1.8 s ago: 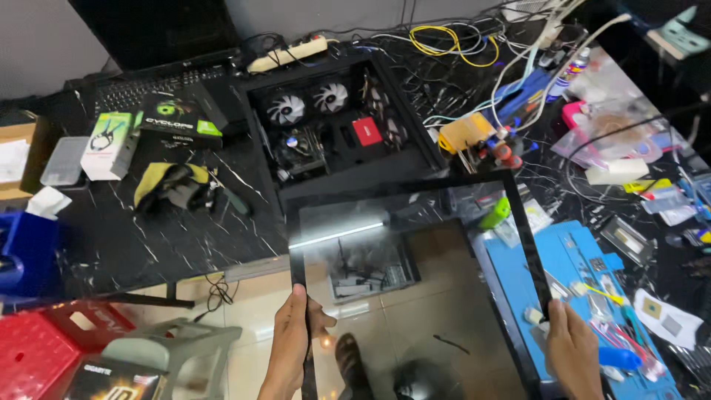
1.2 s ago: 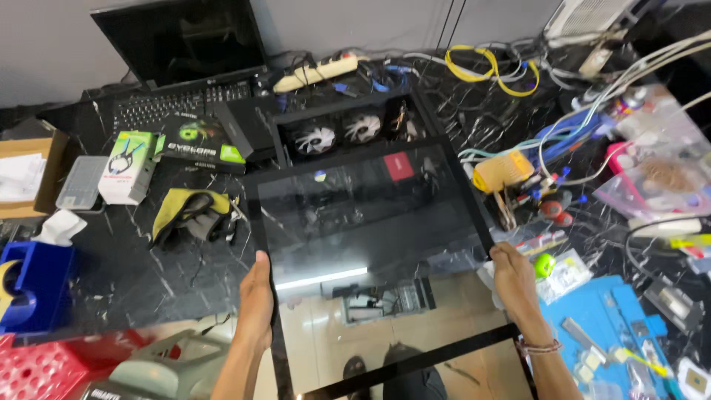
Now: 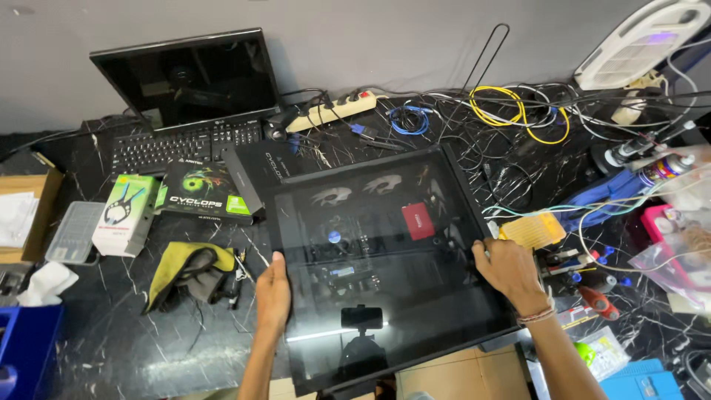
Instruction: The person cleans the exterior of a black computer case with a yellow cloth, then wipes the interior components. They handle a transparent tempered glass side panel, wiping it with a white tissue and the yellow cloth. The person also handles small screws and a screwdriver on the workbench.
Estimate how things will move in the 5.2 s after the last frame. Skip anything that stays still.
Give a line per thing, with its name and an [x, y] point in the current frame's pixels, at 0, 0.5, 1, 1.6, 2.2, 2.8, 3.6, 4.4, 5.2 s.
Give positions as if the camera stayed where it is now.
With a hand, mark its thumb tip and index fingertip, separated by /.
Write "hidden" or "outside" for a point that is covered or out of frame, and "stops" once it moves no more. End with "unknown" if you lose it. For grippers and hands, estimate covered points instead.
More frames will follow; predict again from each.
tempered glass side panel: [383, 267] [382, 263] [384, 256] [384, 256] [384, 256] [384, 256] [384, 256] [377, 255] [370, 259]
yellow and gray cloth: [192, 274] [192, 274] [192, 274] [192, 274] [192, 274] [188, 249] [379, 304] [370, 241] [441, 209]
white tissue: [466, 236] [432, 242] [397, 249] [309, 290] [214, 289] [226, 299] stops
left hand: [277, 260]/[280, 288] [278, 255]/[298, 273] [305, 273]/[276, 256] [281, 287]/[284, 283] [191, 307]/[190, 299] [115, 274]/[120, 266] [264, 261]/[257, 247] [274, 258]/[279, 253] [280, 246]/[282, 252]
right hand: [479, 250]/[491, 262] [474, 240]/[489, 246] [396, 244]/[397, 238] [311, 267]/[310, 262] [212, 284]/[212, 278] [169, 283]/[190, 254] [394, 268]/[396, 272] [322, 261]/[349, 239] [417, 207]/[456, 196]

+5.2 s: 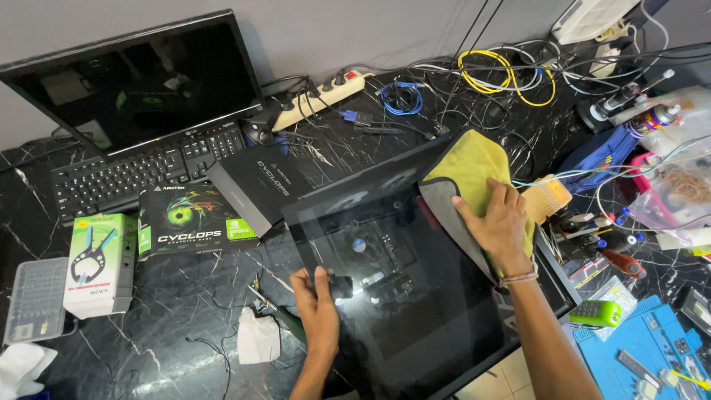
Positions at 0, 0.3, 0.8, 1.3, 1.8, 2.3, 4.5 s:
tempered glass side panel: [420, 272] [423, 273] [404, 197] [443, 227] [393, 256] [398, 278] [382, 291]
yellow and gray cloth: [472, 200] [474, 199] [568, 112] [589, 137] [537, 219] [513, 264] [426, 269]
left hand: [318, 277]/[318, 282] [315, 275]/[319, 278] [213, 246]/[276, 233] [243, 234]/[197, 200] [254, 293]/[235, 219] [301, 315]/[270, 249] [284, 317]/[260, 289]
right hand: [457, 206]/[493, 187] [462, 183]/[500, 181] [600, 73]/[588, 98] [593, 120]/[612, 90] [594, 291]/[615, 308] [512, 271]/[523, 246] [423, 283]/[413, 258]

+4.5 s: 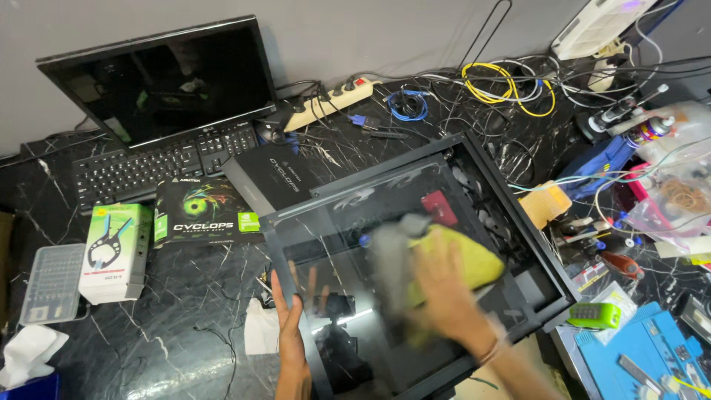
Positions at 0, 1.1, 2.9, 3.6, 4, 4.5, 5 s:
yellow and gray cloth: [433, 267] [431, 234] [321, 338] [374, 324] [373, 353] [380, 294] [351, 293]
left hand: [297, 304]/[274, 279] [295, 303]/[273, 279] [223, 277]/[264, 234] [282, 312]/[296, 287] [295, 316]/[285, 290] [300, 317]/[291, 293] [297, 308]/[289, 289]
right hand: [431, 275]/[421, 254] [416, 253]/[416, 224] [310, 381]/[293, 343] [374, 347]/[362, 301] [365, 373]/[343, 331] [381, 308]/[362, 280] [328, 322]/[320, 280]

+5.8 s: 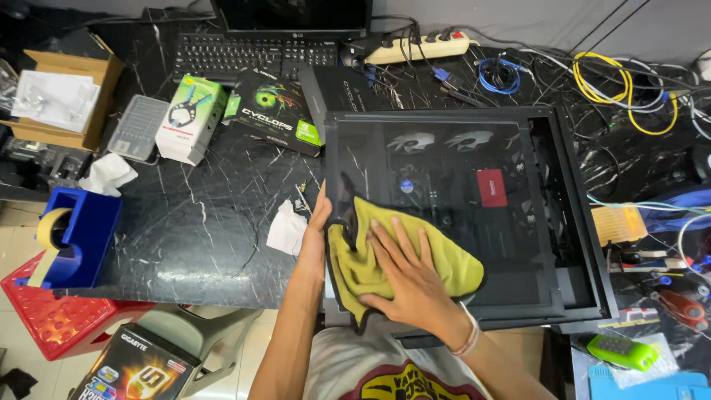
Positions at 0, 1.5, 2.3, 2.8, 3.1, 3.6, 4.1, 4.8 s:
yellow and gray cloth: [398, 261] [419, 250] [421, 262] [420, 265] [423, 259] [421, 260] [416, 255] [424, 257]
left hand: [331, 208]/[329, 185] [330, 264]/[332, 241] stops
right hand: [363, 303]/[373, 238] [391, 301]/[385, 304] [405, 303]/[393, 314] [401, 305]/[387, 317] [404, 301]/[391, 312] [395, 306]/[386, 315] [384, 315]/[382, 316] [398, 329]/[399, 327]

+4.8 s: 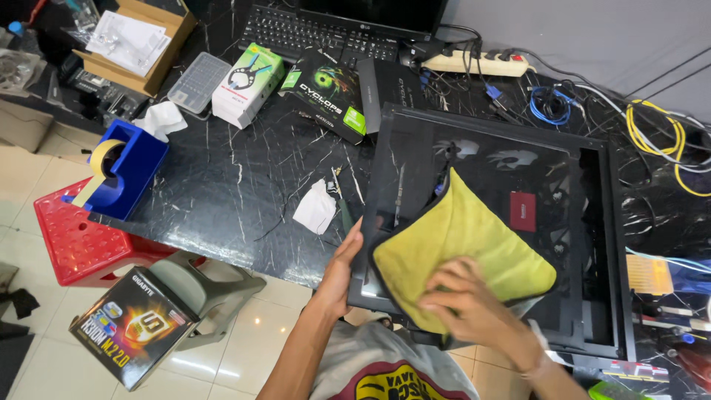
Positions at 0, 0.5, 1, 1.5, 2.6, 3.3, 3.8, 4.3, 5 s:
tempered glass side panel: [470, 220] [476, 227] [459, 231] [463, 221] [471, 212] [465, 221] [481, 213] [487, 204] [490, 197]
yellow and gray cloth: [459, 253] [517, 264] [508, 259] [552, 266] [545, 183] [555, 195] [566, 198] [584, 198] [557, 207]
left hand: [362, 240]/[367, 222] [367, 242]/[368, 223] [372, 238]/[364, 224] [499, 170]/[509, 148] [508, 139]/[504, 137] [525, 166]/[535, 148] [591, 164]/[593, 154] [591, 124]/[596, 135] [585, 118]/[594, 125]
right hand: [420, 316]/[419, 315] [473, 306]/[477, 286] [445, 276]/[472, 236] [485, 265]/[556, 241] [503, 176]/[519, 155] [548, 190]/[576, 194] [560, 208]/[570, 211] [549, 205]/[564, 179] [519, 210]/[529, 193]

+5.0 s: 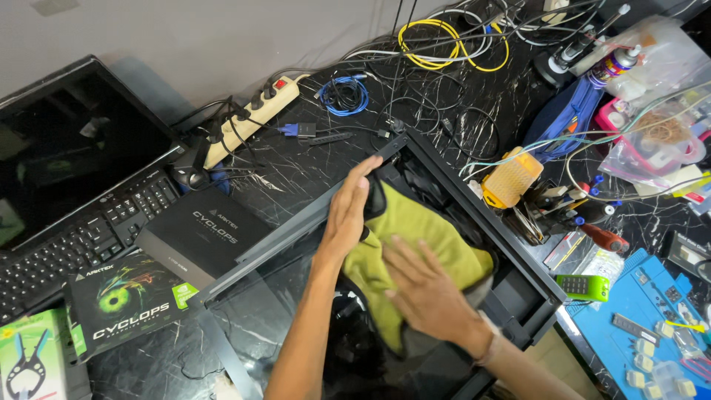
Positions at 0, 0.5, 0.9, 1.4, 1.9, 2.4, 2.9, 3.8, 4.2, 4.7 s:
tempered glass side panel: [355, 311] [352, 311] [351, 312] [348, 311] [349, 310] [359, 307] [356, 306] [352, 312] [362, 296] [366, 313]
yellow and gray cloth: [413, 258] [425, 243] [424, 250] [413, 250] [427, 248] [403, 201] [453, 271] [421, 354] [444, 307] [444, 333]
left hand: [363, 185]/[377, 163] [363, 187]/[380, 166] [355, 183]/[375, 163] [347, 182]/[372, 163] [354, 181]/[378, 166] [385, 171]/[388, 159] [404, 187]/[400, 172] [407, 187]/[403, 174] [403, 283]/[395, 250] [410, 348]/[391, 308]
right hand: [388, 294]/[383, 262] [396, 279]/[395, 263] [404, 279]/[401, 262] [391, 271]/[378, 249] [405, 280]/[403, 240] [397, 195]/[408, 196] [469, 296]/[464, 280] outside/[401, 370] [416, 385]/[418, 304] [419, 399]/[401, 357]

